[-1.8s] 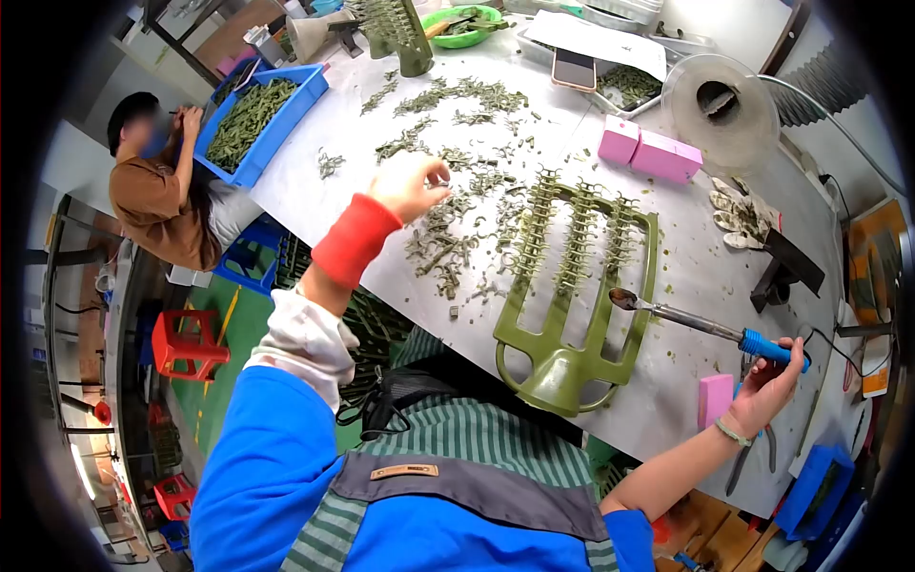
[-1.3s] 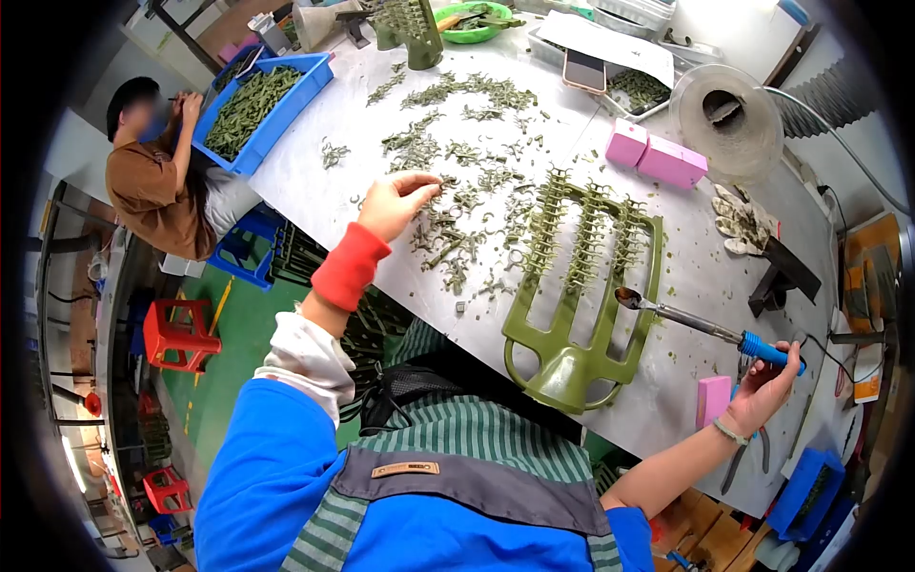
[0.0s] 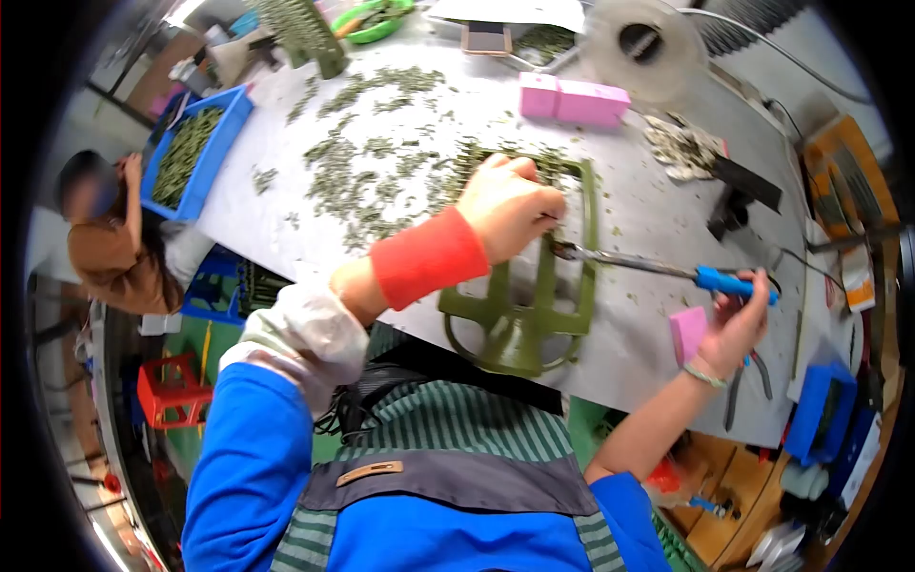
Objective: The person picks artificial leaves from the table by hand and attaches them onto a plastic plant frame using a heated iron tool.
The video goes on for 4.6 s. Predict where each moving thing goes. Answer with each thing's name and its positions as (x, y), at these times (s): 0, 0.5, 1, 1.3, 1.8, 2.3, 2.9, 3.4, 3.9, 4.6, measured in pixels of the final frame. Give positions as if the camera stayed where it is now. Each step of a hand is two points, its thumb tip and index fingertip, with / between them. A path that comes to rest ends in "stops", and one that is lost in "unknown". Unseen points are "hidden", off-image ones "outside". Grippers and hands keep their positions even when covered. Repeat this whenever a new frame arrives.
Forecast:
small green plastic leaf: hidden hidden hidden hidden hidden hidden hidden hidden (309, 196) (541, 230)
left hand: (549, 223)/(553, 217) (390, 183)/(383, 169) (368, 171)/(364, 170) (334, 169)/(333, 164) (321, 179)/(319, 175) (312, 188)/(321, 168) (312, 187)/(314, 171) (276, 190)/(269, 179) (310, 202)/(303, 191) (543, 233)/(552, 223)

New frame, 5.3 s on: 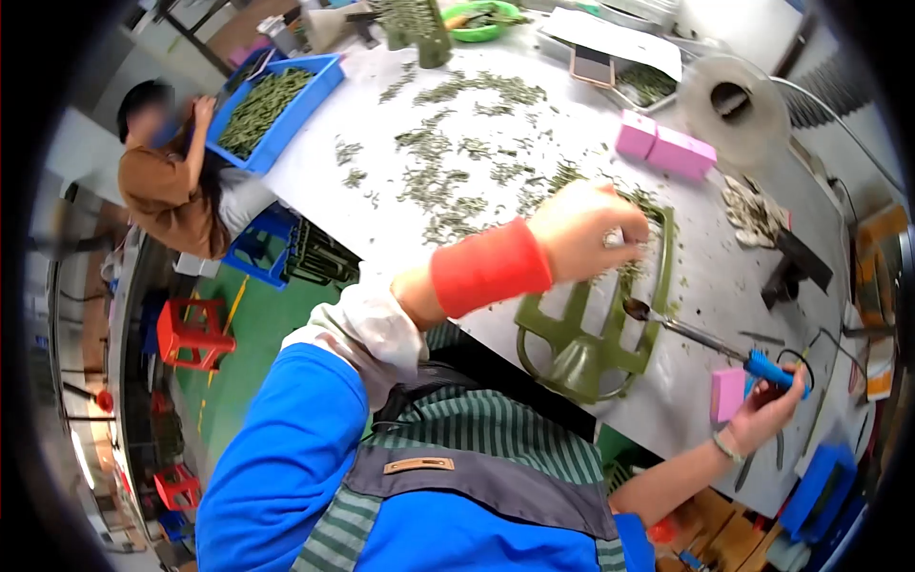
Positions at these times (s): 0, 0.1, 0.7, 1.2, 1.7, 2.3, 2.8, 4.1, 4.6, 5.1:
soldering iron with blue handle: (721, 346) (718, 345) (717, 347) (720, 350) (718, 344) (722, 358) (717, 361) (720, 356) (717, 349) (743, 379)
small green plastic leaf: hidden hidden hidden (421, 154) (639, 286) hidden hidden hidden hidden hidden
left hand: (638, 253)/(638, 243) (555, 163)/(558, 157) (405, 176)/(410, 164) (416, 150)/(422, 144) (633, 286)/(644, 280) (629, 285)/(638, 273) (351, 157)/(343, 156) (627, 292)/(638, 287) (630, 298)/(639, 293) (538, 389)/(552, 349)
right hand: (805, 372)/(789, 370) (804, 372)/(788, 371) (805, 369)/(793, 365) (807, 375)/(791, 372) (801, 369)/(783, 369) (806, 378)/(789, 375) (806, 381)/(788, 382) (805, 382)/(786, 382) (798, 375)/(779, 375) (813, 422)/(797, 419)

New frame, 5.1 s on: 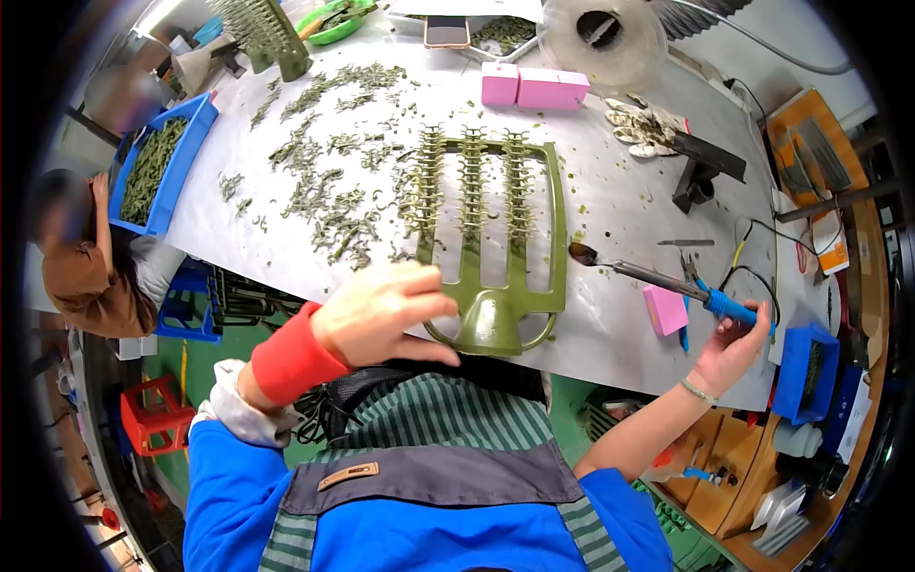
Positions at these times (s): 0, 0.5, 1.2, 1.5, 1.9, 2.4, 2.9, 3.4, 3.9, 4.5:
soldering iron with blue handle: (675, 286) (676, 248) (680, 246) (674, 238) (659, 215) (655, 210) (657, 216) (665, 221) (688, 231) (708, 275)
small green plastic leaf: hidden hidden hidden (374, 130) (547, 131) (542, 119) hidden hidden hidden hidden
left hand: (448, 356)/(448, 312) (403, 352)/(400, 318) (369, 161)/(362, 151) (374, 135)/(369, 127) (544, 136)/(549, 127) (543, 125)/(541, 118) (349, 171)/(351, 166) (327, 118)/(327, 115) unknown
right hand: (769, 307)/(749, 309) (764, 293)/(746, 289) (765, 289)/(747, 286) (762, 276)/(742, 274) (743, 237)/(724, 240) (738, 236)/(720, 237) (745, 251)/(727, 248) (748, 256)/(730, 255) (778, 282)/(760, 279) (804, 335)/(785, 335)

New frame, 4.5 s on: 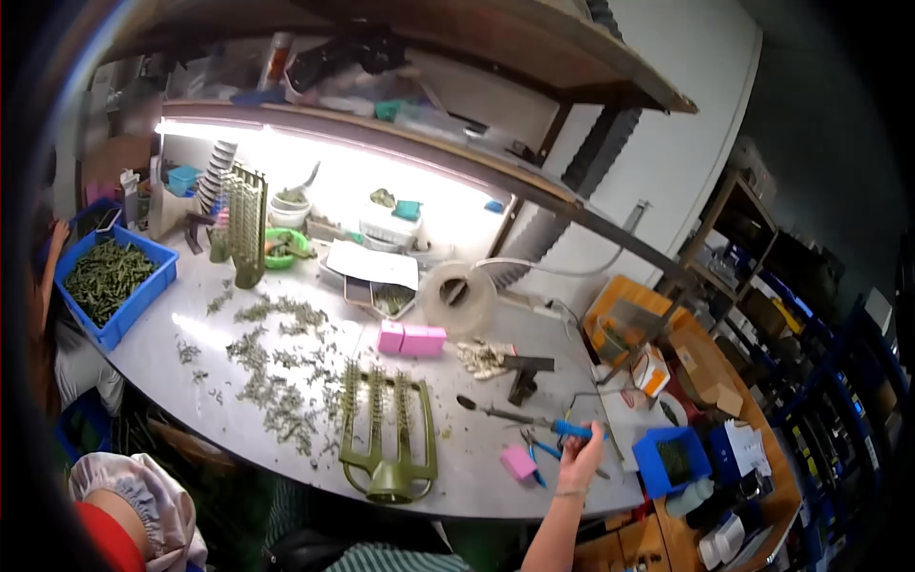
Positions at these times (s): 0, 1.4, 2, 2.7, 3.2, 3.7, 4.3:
soldering iron with blue handle: (529, 420) (529, 424) (519, 412) (510, 405) stops
right hand: (604, 420)/(592, 428) (593, 429)/(580, 433) (579, 415)/(568, 420) stops

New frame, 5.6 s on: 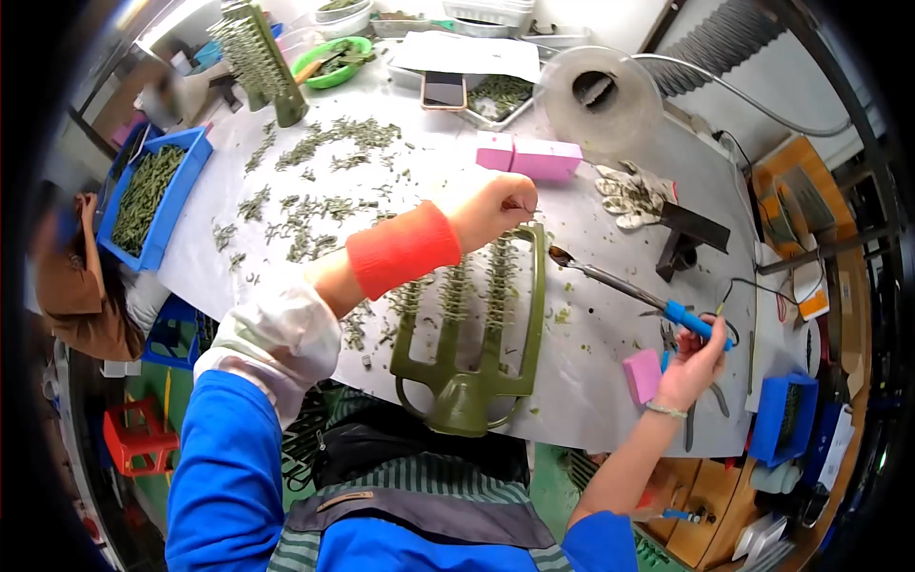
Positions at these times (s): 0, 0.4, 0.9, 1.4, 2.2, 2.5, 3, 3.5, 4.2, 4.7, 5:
soldering iron with blue handle: (643, 296) (628, 284) (638, 293) (640, 302) (647, 311) (641, 301) (632, 287) (642, 303) (641, 312) stops
small green plastic leaf: (530, 213) (550, 226) hidden hidden hidden hidden hidden hidden hidden hidden hidden
small green plastic leaf: hidden hidden hidden hidden (337, 189) (542, 228) (552, 237) hidden hidden hidden hidden
left hand: (527, 216)/(529, 209) (548, 226)/(550, 218) (545, 232)/(547, 225) (274, 202)/(270, 197) (329, 197)/(334, 186) (535, 232)/(543, 225) (547, 238)/(552, 230) (531, 201)/(530, 192) (306, 200)/(299, 197) (274, 216)/(279, 205) (296, 217)/(307, 204)
right hand: (724, 320)/(705, 322) (706, 303)/(687, 304) (713, 310)/(694, 313) (720, 323)/(702, 321) (727, 332)/(709, 331) (722, 320)/(704, 320) (708, 304)/(689, 306) (726, 321)/(706, 323) (728, 333)/(710, 331) (729, 334)/(710, 333) (732, 337)/(715, 336)

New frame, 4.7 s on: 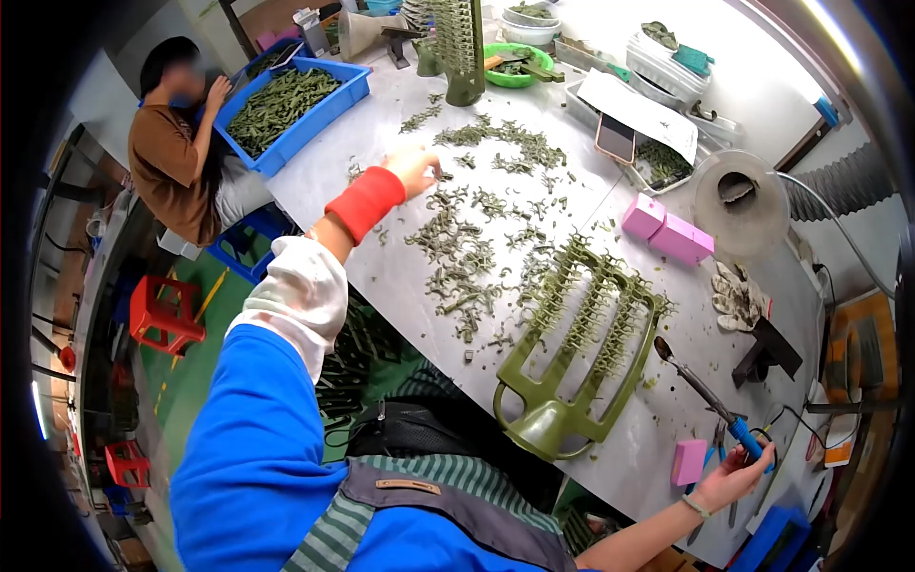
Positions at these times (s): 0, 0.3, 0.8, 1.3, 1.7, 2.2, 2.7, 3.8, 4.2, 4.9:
small green plastic leaf: hidden hidden hidden (658, 298) (672, 320) hidden hidden hidden hidden hidden
left hand: (427, 183)/(436, 175) (448, 194)/(465, 187) (456, 194)/(463, 186) (660, 304)/(665, 299) (668, 322)/(672, 318) (673, 323)/(675, 309) (387, 161)/(386, 158) (419, 154)/(396, 154) (413, 153)/(408, 154) (417, 176)/(410, 164)
right hand: (775, 447)/(761, 442) (777, 450)/(764, 446) (775, 453)/(760, 450) (774, 442)/(758, 439) (767, 428)/(753, 425) (773, 442)/(760, 436) (770, 455)/(758, 448) (776, 462)/(759, 460) (773, 463)/(759, 460) (770, 466)/(758, 461)

